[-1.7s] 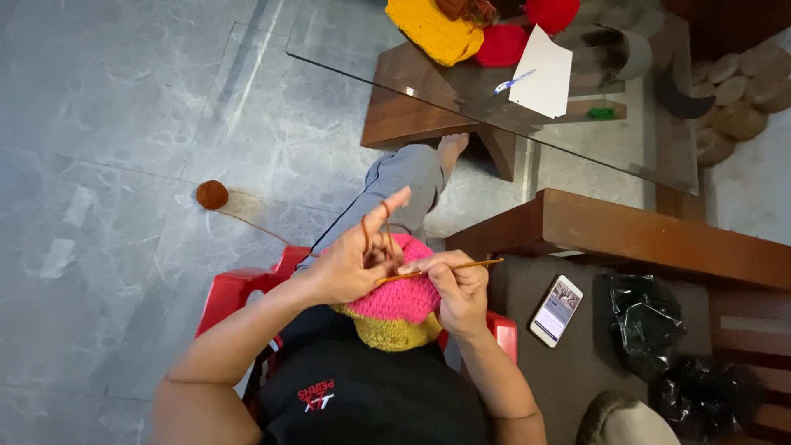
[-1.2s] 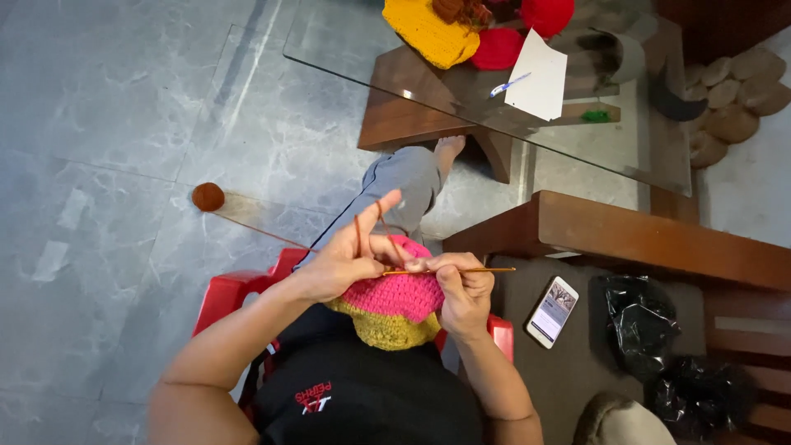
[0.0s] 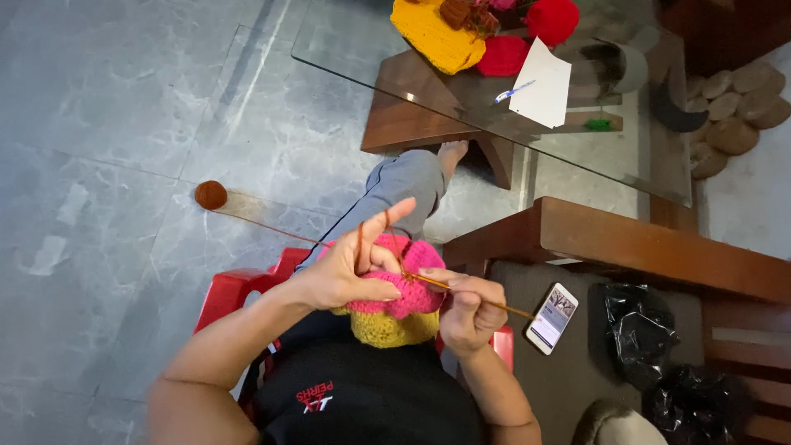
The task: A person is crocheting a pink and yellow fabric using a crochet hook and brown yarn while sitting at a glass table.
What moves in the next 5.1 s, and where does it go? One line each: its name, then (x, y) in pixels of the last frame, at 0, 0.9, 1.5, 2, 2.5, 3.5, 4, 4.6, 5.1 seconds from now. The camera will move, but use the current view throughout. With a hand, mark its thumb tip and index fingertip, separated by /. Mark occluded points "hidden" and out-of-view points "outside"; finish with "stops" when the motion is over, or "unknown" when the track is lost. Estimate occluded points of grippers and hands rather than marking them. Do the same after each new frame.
orange crochet hook: (467, 294) (457, 294) (463, 299) (451, 276) (435, 266) (468, 282) (425, 281) (446, 274) (458, 275)
left hand: (401, 298)/(406, 195) (406, 294)/(423, 216) (380, 296)/(417, 248) (402, 298)/(419, 229) (405, 283)/(414, 214) (401, 282)/(415, 235) (406, 281)/(416, 234) (414, 285)/(424, 248) (397, 305)/(418, 202)
right hand: (477, 300)/(454, 289) (452, 297)/(435, 277) (470, 307)/(452, 294) (446, 275)/(429, 270) (431, 276)/(423, 259) (455, 276)/(444, 273) (425, 305)/(420, 285) (438, 271)/(428, 267) (463, 268)/(448, 272)

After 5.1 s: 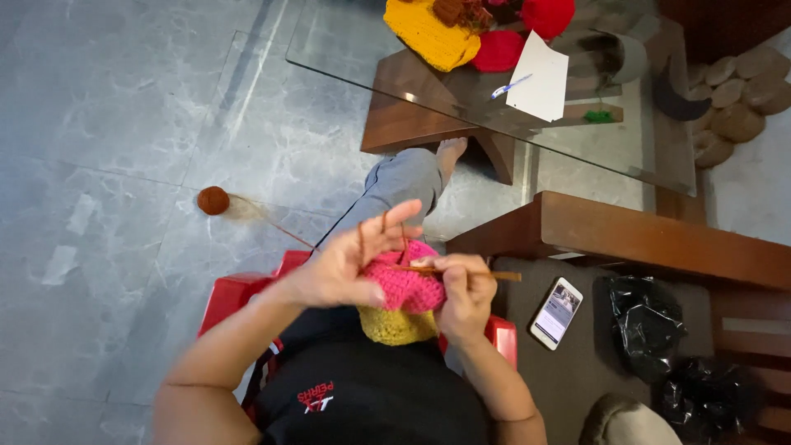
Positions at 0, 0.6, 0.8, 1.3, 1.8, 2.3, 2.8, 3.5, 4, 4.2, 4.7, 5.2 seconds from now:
orange crochet hook: (456, 272) (430, 309) (423, 297) (459, 296) (446, 302) (461, 288) (466, 252) (465, 263) (428, 317) (422, 279) (469, 278) (472, 263)
left hand: (393, 304)/(412, 200) (409, 285)/(377, 206) (406, 291)/(381, 205) (401, 297)/(400, 212) (402, 284)/(407, 215) (380, 278)/(407, 239) (407, 288)/(414, 220) (399, 285)/(411, 227) (407, 283)/(412, 224) (404, 277)/(410, 224) (401, 284)/(405, 254) (377, 252)/(373, 259)
right hand: (461, 265)/(447, 269) (413, 294)/(415, 283) (401, 299)/(405, 287) (467, 302)/(445, 289) (427, 302)/(422, 281) (473, 288)/(449, 284) (470, 245)/(454, 250) (472, 257)/(450, 260) (405, 287)/(406, 276) (409, 287)/(411, 273) (466, 276)/(446, 274) (479, 253)/(464, 263)

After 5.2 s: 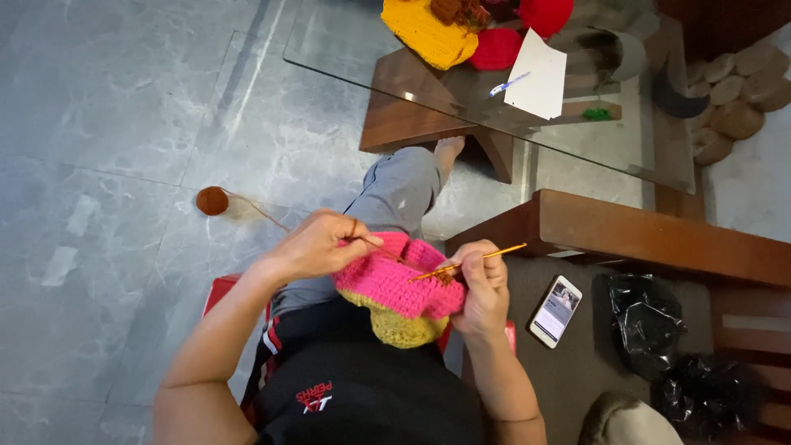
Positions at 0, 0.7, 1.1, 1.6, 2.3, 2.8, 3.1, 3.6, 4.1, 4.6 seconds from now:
orange crochet hook: (470, 261) (429, 281) (428, 287) (471, 284) (443, 297) (463, 278) (431, 290) (456, 257) (455, 283) (458, 299)
left hand: (375, 250)/(371, 257) (410, 277)/(362, 185) (405, 288)/(394, 202) (401, 275)/(402, 198) (396, 276)/(402, 212) (400, 286)/(410, 221) (409, 283)/(406, 213) (394, 284)/(413, 234) (395, 280)/(409, 238) (395, 270)/(406, 240)
right hand: (477, 251)/(462, 261) (423, 284)/(423, 276) (425, 294)/(419, 290) (478, 283)/(458, 281) (438, 301)/(429, 281) (473, 279)/(451, 276) (414, 276)/(415, 264) (463, 249)/(445, 255) (443, 270)/(437, 274) (447, 297)/(433, 284)

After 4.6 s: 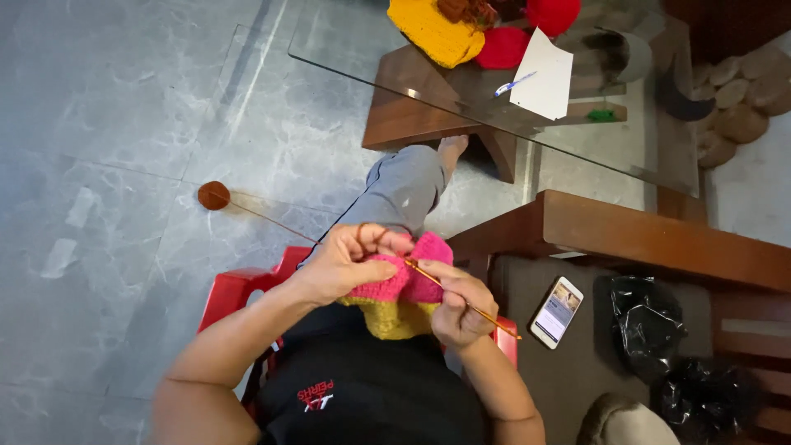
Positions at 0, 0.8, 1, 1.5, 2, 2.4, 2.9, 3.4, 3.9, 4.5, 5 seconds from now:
orange crochet hook: (463, 299) (477, 258) (462, 261) (433, 289) (445, 286) (457, 287) (446, 290) (461, 299) (460, 296) (462, 296) (456, 316)
left hand: (400, 269)/(411, 239) (384, 251)/(365, 266) (375, 234)/(417, 226) (408, 270)/(381, 200) (403, 282)/(403, 201) (410, 285)/(408, 210) (404, 286)/(414, 220) (385, 284)/(418, 236) (385, 291)/(417, 249) (401, 286)/(413, 221) (403, 292)/(418, 223)
right hand: (452, 297)/(438, 284) (483, 249)/(465, 258) (465, 253)/(451, 260) (419, 286)/(418, 275) (446, 291)/(439, 279) (460, 290)/(445, 279) (442, 298)/(430, 277) (458, 305)/(442, 290) (459, 303)/(441, 292) (458, 303)/(445, 288) (445, 325)/(440, 301)

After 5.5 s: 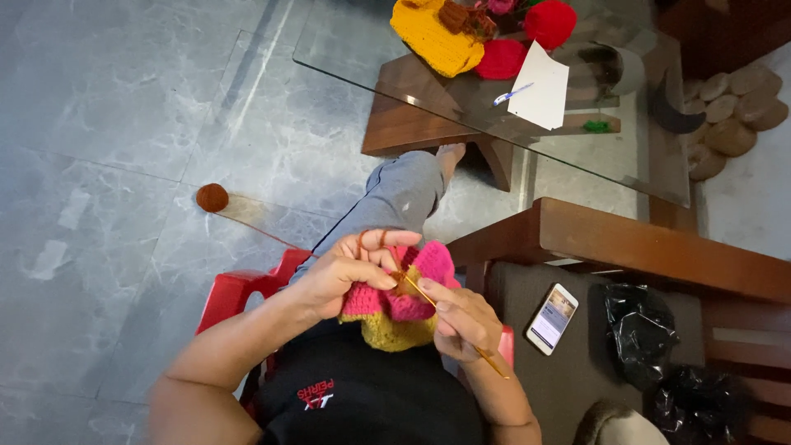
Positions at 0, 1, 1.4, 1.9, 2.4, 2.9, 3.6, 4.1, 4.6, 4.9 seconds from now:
orange crochet hook: (455, 325) (463, 309) (467, 298) (464, 292) (468, 302) (450, 272) (458, 256) (455, 260) (460, 258) (469, 257)
left hand: (396, 284)/(416, 234) (413, 288)/(418, 221) (412, 280)/(415, 228) (397, 282)/(413, 237) (395, 276)/(415, 231) (413, 284)/(404, 212) (414, 262)/(419, 221) (383, 248)/(382, 277) (418, 287)/(422, 232) (412, 278)/(419, 223)
right hand: (441, 336)/(437, 311) (457, 317)/(449, 297) (467, 306)/(456, 288) (481, 296)/(464, 289) (460, 304)/(450, 290) (449, 267)/(437, 265) (456, 245)/(440, 250) (468, 249)/(450, 254) (467, 248)/(452, 250) (474, 247)/(461, 249)

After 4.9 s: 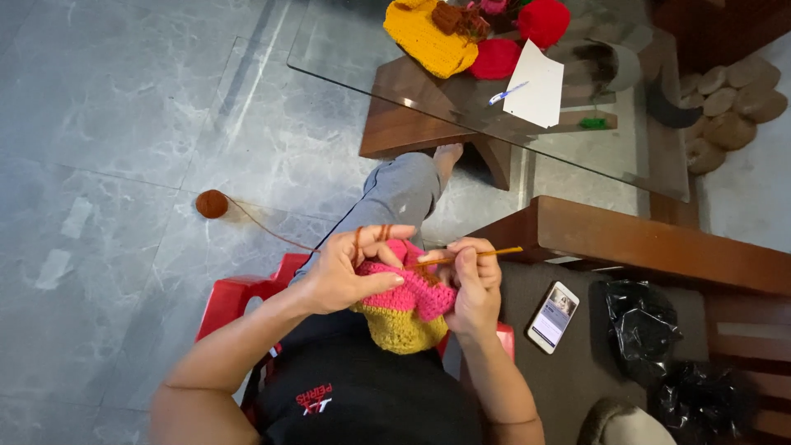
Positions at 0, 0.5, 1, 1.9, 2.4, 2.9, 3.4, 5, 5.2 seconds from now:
orange crochet hook: (465, 257) (466, 261) (459, 286) (446, 270) (503, 188) (478, 234) (515, 258) (523, 253) (510, 254)
pink and yellow crocheted fabric: (403, 298) (405, 294) (402, 298) (398, 295) (404, 265) (396, 278) (409, 283) stops
brown yarn ball: (211, 204) (211, 204) (211, 204) (211, 204) (211, 204) (211, 204) (211, 204) hidden (230, 153)
left hand: (408, 279)/(413, 224) (412, 284)/(414, 233) (404, 277)/(411, 244) (412, 282)/(404, 258) (414, 250)/(411, 204) (432, 276)/(423, 245) (408, 235)/(392, 258) unknown
right hand: (470, 247)/(456, 249) (481, 254)/(462, 247) (448, 274)/(432, 280) (447, 267)/(429, 266) (484, 181)/(471, 190) (471, 225)/(461, 234) (513, 245)/(496, 255) (526, 241)/(510, 251) (511, 244)/(495, 253)

